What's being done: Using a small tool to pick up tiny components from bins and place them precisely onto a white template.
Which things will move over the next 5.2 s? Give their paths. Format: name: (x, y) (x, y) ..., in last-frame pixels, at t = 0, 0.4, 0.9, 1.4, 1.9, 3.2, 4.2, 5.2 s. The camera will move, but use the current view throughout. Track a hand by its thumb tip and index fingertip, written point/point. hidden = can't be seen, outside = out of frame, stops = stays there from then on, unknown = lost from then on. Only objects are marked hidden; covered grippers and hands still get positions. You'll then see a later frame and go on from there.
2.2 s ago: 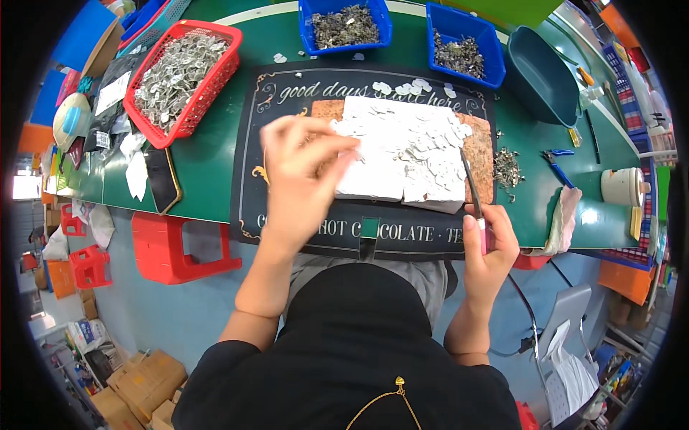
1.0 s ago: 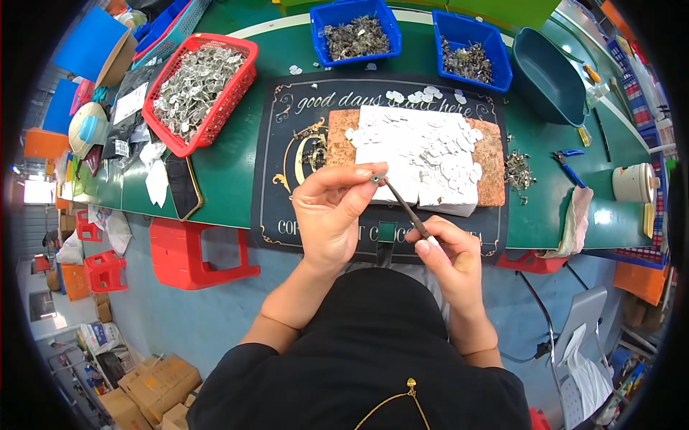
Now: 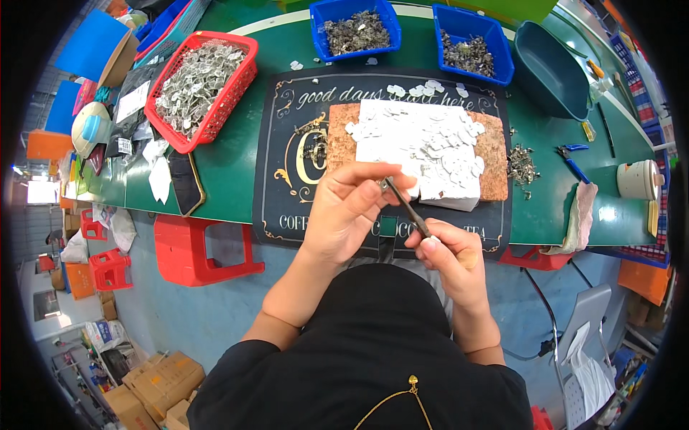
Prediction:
pink-handled pliers: (418, 221) (417, 225) (414, 226) (417, 209) (500, 202) (428, 217) (414, 223) (478, 210)
small metal clip: (383, 185) (381, 190) (376, 190) (388, 171) hidden hidden hidden hidden
left hand: (366, 183)/(382, 169) (364, 196)/(390, 176) (363, 198)/(383, 180) (379, 181)/(387, 164) (334, 138)/(331, 124) (363, 169)/(378, 173) (362, 193)/(383, 173) (419, 155)/(420, 143)
right hand: (424, 241)/(410, 241) (423, 244)/(409, 245) (416, 248)/(407, 246) (418, 221)/(423, 204) (492, 216)/(497, 206) (425, 234)/(427, 220) (409, 241)/(407, 230) (471, 225)/(476, 214)

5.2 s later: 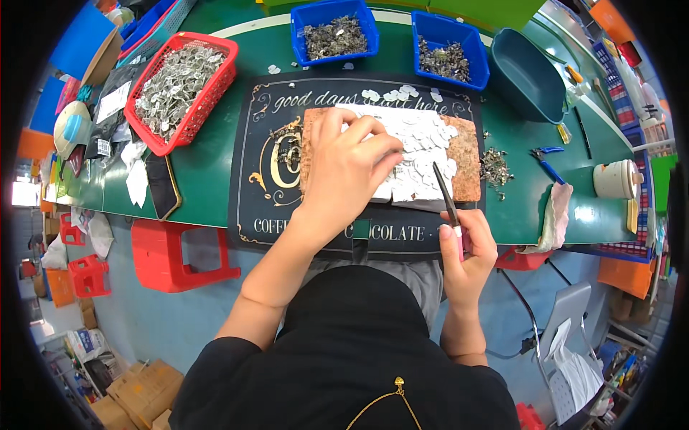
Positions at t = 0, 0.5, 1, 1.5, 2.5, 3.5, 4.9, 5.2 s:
pink-handled pliers: (452, 212) (431, 216) (410, 219) (394, 227) (464, 208) (421, 218) (412, 216) (413, 217)
small metal clip: hidden (392, 165) (374, 178) (359, 189) hidden hidden hidden hidden
small metal clip: hidden hidden hidden hidden (397, 170) (381, 176) (380, 185) hidden
left hand: (393, 158)/(393, 147) (376, 171)/(379, 160) (374, 185)/(375, 164) (345, 194)/(369, 180) (337, 162)/(341, 147) (372, 183)/(363, 180) (369, 184)/(375, 169) (325, 168)/(330, 154)
right hand: (445, 227)/(450, 215) (427, 229)/(429, 218) (409, 235)/(404, 228) (402, 242)/(384, 249) (454, 223)/(464, 212) (416, 233)/(423, 219) stops

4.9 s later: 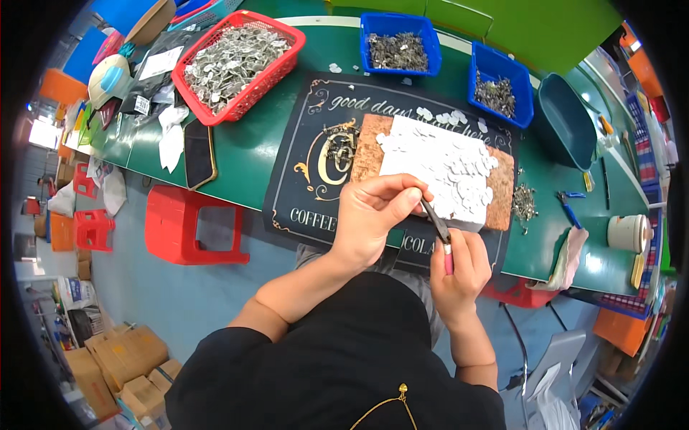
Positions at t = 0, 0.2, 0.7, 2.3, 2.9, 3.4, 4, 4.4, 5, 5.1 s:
pink-handled pliers: (442, 231) (445, 232) (493, 221) (494, 221) (453, 228) (429, 231) (423, 232) (414, 235) (429, 229) (452, 226)
left hand: (413, 194)/(421, 181) (375, 172)/(381, 160) (335, 94)/(337, 84) (428, 153)/(444, 144) (402, 186)/(406, 175) (392, 194)/(397, 173) (390, 202)/(390, 170) (379, 197)/(394, 189) (342, 159)/(346, 147) (343, 148)/(346, 137)
right hand: (437, 244)/(446, 229) (442, 244)/(451, 231) (483, 231)/(486, 223) (484, 233)/(490, 224) (449, 241)/(452, 231) (426, 247)/(425, 237) (422, 248)/(414, 243) (414, 253)/(402, 257) (422, 240)/(431, 226) (445, 239)/(454, 228)

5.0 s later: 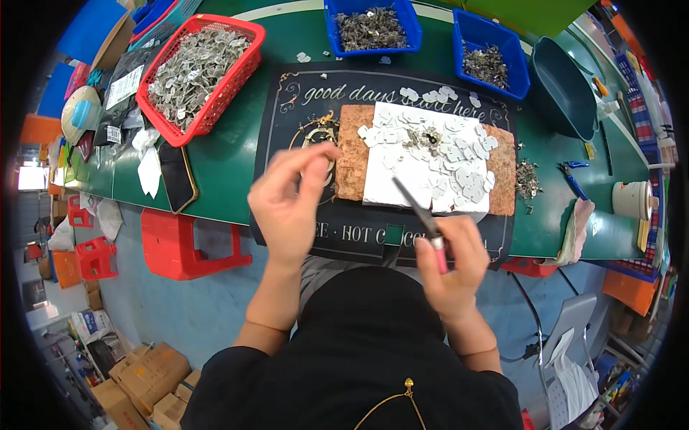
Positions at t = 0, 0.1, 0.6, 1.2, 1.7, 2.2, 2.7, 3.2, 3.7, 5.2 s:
pink-handled pliers: (431, 226) (455, 220) (466, 220) (440, 226) (429, 227) (423, 229) (431, 219) (469, 214) (446, 211) (420, 211)
left hand: (326, 161)/(329, 147) (327, 146)/(328, 134) (399, 158)/(405, 148) (389, 174)/(400, 182) (380, 191)/(405, 175) (380, 192)/(401, 180) (328, 150)/(332, 133) (400, 146)/(401, 136) (388, 144)/(386, 144) (352, 147)/(385, 137)
right hand: (424, 238)/(433, 224) (449, 234)/(458, 222) (457, 238)/(465, 222) (436, 242)/(439, 227) (433, 248)/(416, 245) (418, 246)/(415, 233) (429, 237)/(437, 216) (463, 233)/(469, 213) (443, 232)/(453, 214) (424, 228)/(412, 226)

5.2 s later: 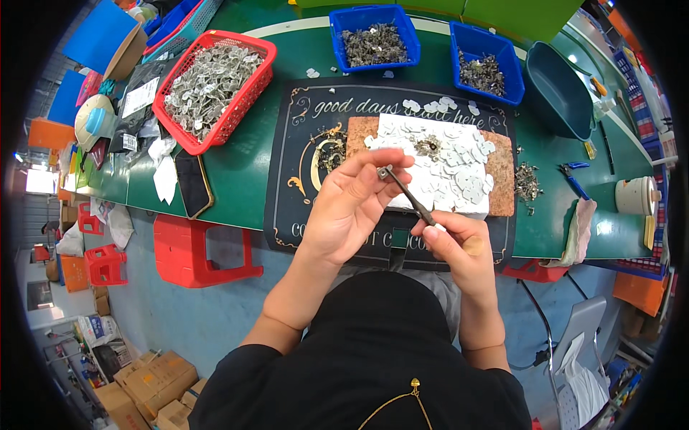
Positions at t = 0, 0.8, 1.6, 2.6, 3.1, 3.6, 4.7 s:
pink-handled pliers: (423, 213) (412, 221) (466, 214) (453, 221) (442, 222) (439, 225) (427, 235)
small metal clip: hidden hidden hidden (407, 175) (403, 184) (401, 182) (390, 194)
left hand: (359, 154)/(389, 145) (358, 190)/(381, 172) (346, 155)/(347, 139) (402, 182)/(404, 171) (403, 192)/(409, 179) (391, 190)/(395, 173) (385, 203)/(396, 188)
right hand: (427, 229)/(416, 228) (416, 241)/(405, 245) (459, 232)/(464, 217) (453, 242)/(454, 226) (442, 237)/(442, 225) (436, 242)/(443, 226) (428, 248)/(429, 235)

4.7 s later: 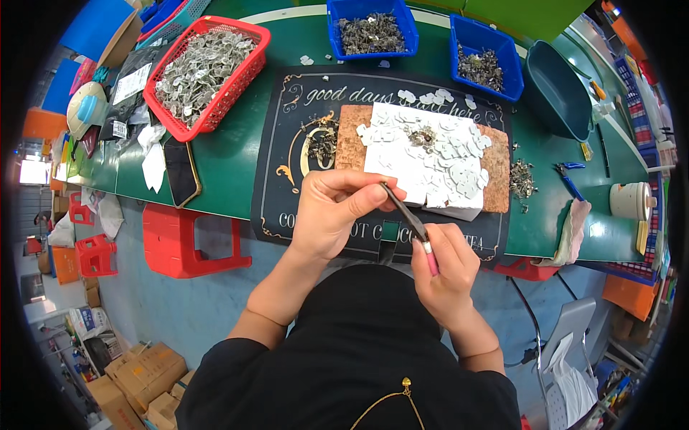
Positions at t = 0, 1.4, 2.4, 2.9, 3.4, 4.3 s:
pink-handled pliers: (419, 229) (473, 209) (463, 205) (414, 207) (391, 211) (397, 213)
small metal clip: hidden hidden hidden (360, 148) (342, 160) (352, 167)
left hand: (377, 194)/(389, 179) (402, 145)/(403, 136) (401, 137)/(408, 129) (352, 147)/(363, 133) (334, 171)/(329, 148) (347, 179)/(329, 135)
right hand: (419, 242)/(421, 229) (459, 239)/(461, 211) (453, 232)/(455, 207) (412, 231)/(409, 209) (391, 238)/(388, 215) (397, 240)/(389, 221)

